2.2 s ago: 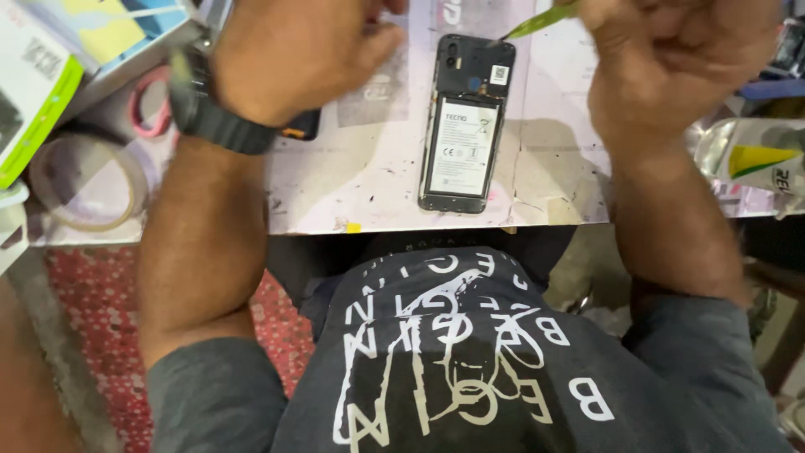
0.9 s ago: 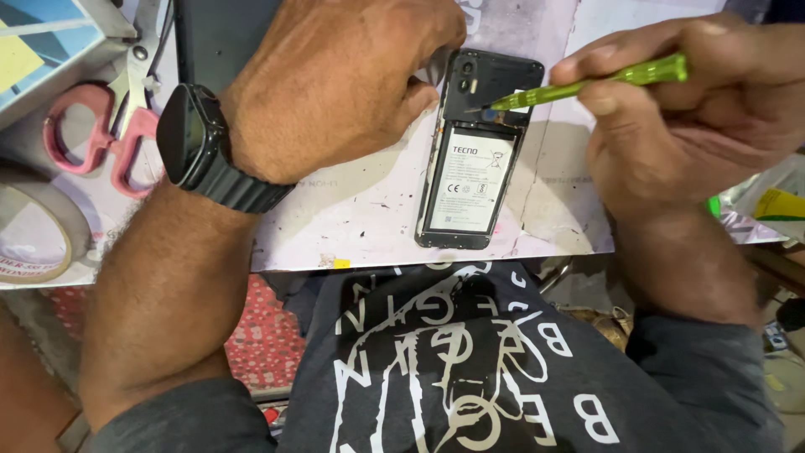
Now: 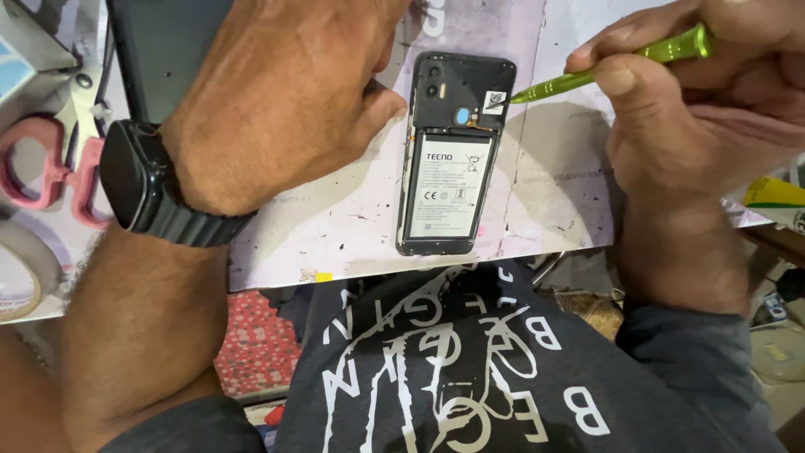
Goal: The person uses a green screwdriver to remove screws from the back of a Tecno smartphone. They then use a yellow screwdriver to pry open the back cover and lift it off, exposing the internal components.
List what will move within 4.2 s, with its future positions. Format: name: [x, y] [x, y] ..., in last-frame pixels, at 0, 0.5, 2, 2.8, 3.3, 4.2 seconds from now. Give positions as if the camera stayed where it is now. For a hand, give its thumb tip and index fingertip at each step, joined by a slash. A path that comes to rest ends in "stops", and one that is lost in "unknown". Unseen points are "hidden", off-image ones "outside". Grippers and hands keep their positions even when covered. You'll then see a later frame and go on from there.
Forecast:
green screwdriver: [606, 72] [618, 63] [563, 60] [599, 39] [557, 82] [561, 64]
left hand: [391, 97]/[394, 16] [393, 96]/[396, 9] [397, 91]/outside [400, 89]/outside [402, 79]/outside [394, 97]/outside
right hand: [624, 57]/[701, 10] [634, 54]/[717, 8] [600, 49]/[683, 7] [641, 27]/outside [596, 92]/[678, 37] [607, 68]/[690, 16]

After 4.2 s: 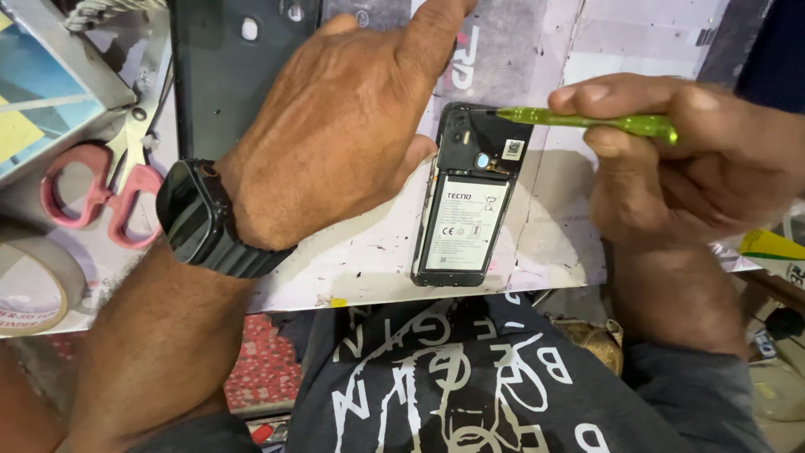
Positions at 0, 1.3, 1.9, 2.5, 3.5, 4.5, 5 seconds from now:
green screwdriver: [581, 121] [621, 97] [612, 107] [598, 121] [610, 112] [601, 116] [588, 125]
left hand: [425, 136]/outside [429, 142]/[448, 88] [428, 145]/[448, 88] [426, 137]/[448, 81] [437, 134]/[446, 85] stops
right hand: [621, 126]/[696, 94] [644, 100]/[659, 74] [634, 109]/[633, 99] [624, 118]/[619, 111] [626, 119]/[631, 122] [606, 106]/[629, 116] [591, 100]/[614, 100]

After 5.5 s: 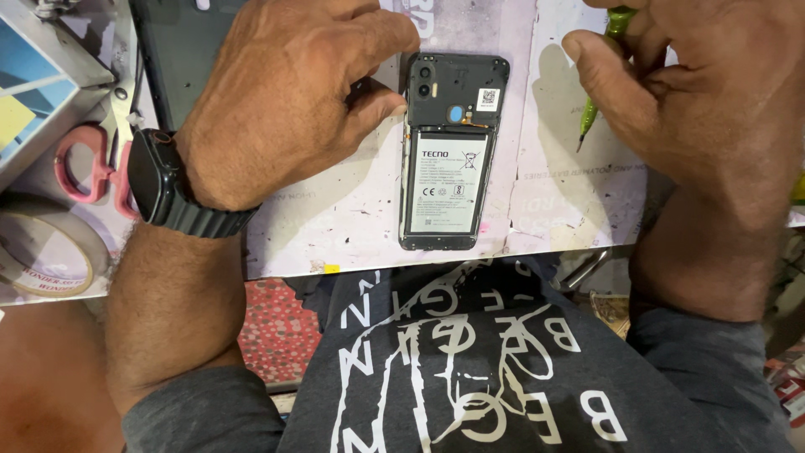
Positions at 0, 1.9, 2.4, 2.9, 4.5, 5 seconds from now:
green screwdriver: [600, 78] [589, 16] stops
left hand: [399, 105]/[405, 43] [394, 72]/outside [418, 61]/outside [415, 50]/outside [390, 50]/outside [393, 59]/outside

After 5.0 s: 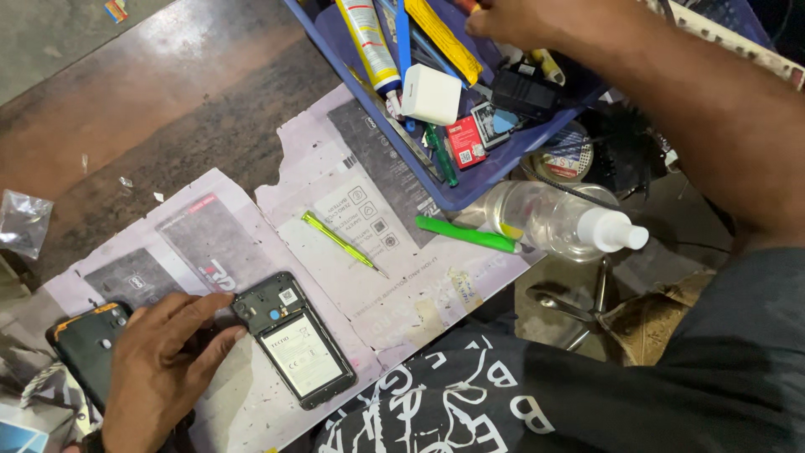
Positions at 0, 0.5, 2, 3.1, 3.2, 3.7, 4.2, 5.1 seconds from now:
red and yellow screwdriver: [474, 35] [487, 81] [297, 277] [298, 286] [289, 308] [268, 343] [265, 345] [270, 338]
left hand: [239, 332]/[227, 298] [238, 355]/[223, 325] [248, 328]/[226, 304] [252, 330]/[231, 303] stops

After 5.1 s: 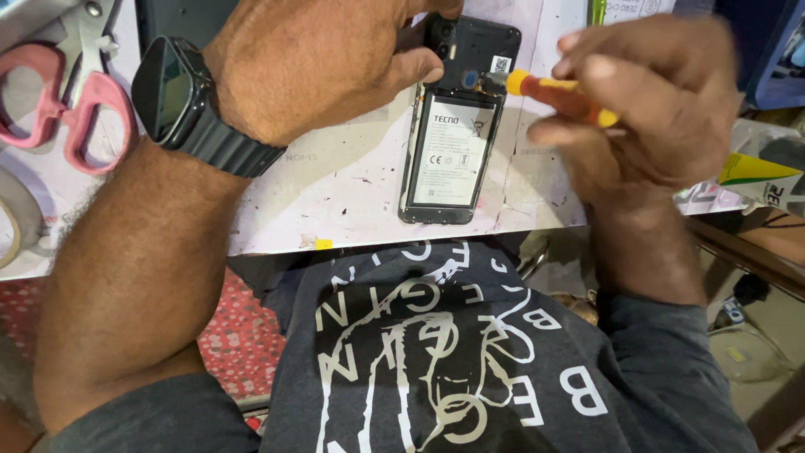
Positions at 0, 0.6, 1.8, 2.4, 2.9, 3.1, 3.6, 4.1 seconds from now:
red and yellow screwdriver: [553, 93] [544, 92] [561, 74] [564, 86] [564, 86] [585, 63] [633, 51] hidden
right hand: [535, 118]/[597, 70] [537, 132]/[577, 87] [536, 122]/[589, 80] [545, 102]/[617, 63] [552, 107]/[616, 55] [582, 82]/[654, 26] [645, 69]/[719, 10] [673, 4]/[684, 11]

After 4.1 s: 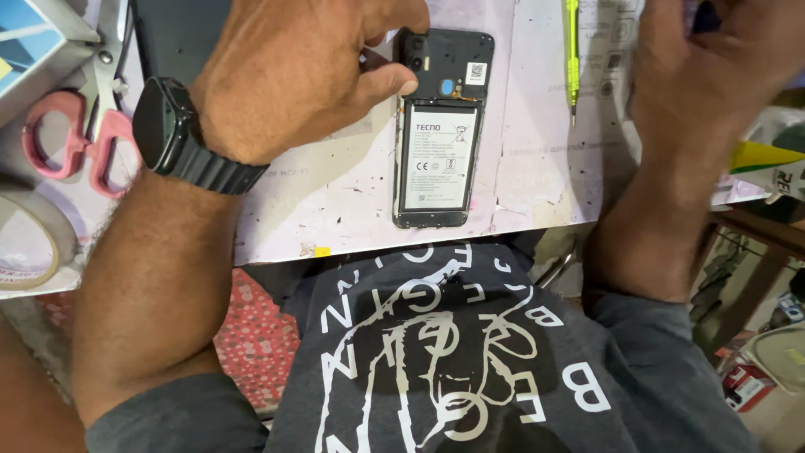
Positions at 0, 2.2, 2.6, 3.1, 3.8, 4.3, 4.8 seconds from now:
right hand: outside [476, 91]/[485, 22] [473, 99]/[481, 8] [462, 99]/[465, 20] [476, 103]/[480, 28] [474, 106]/[482, 36] [470, 97]/[481, 19]

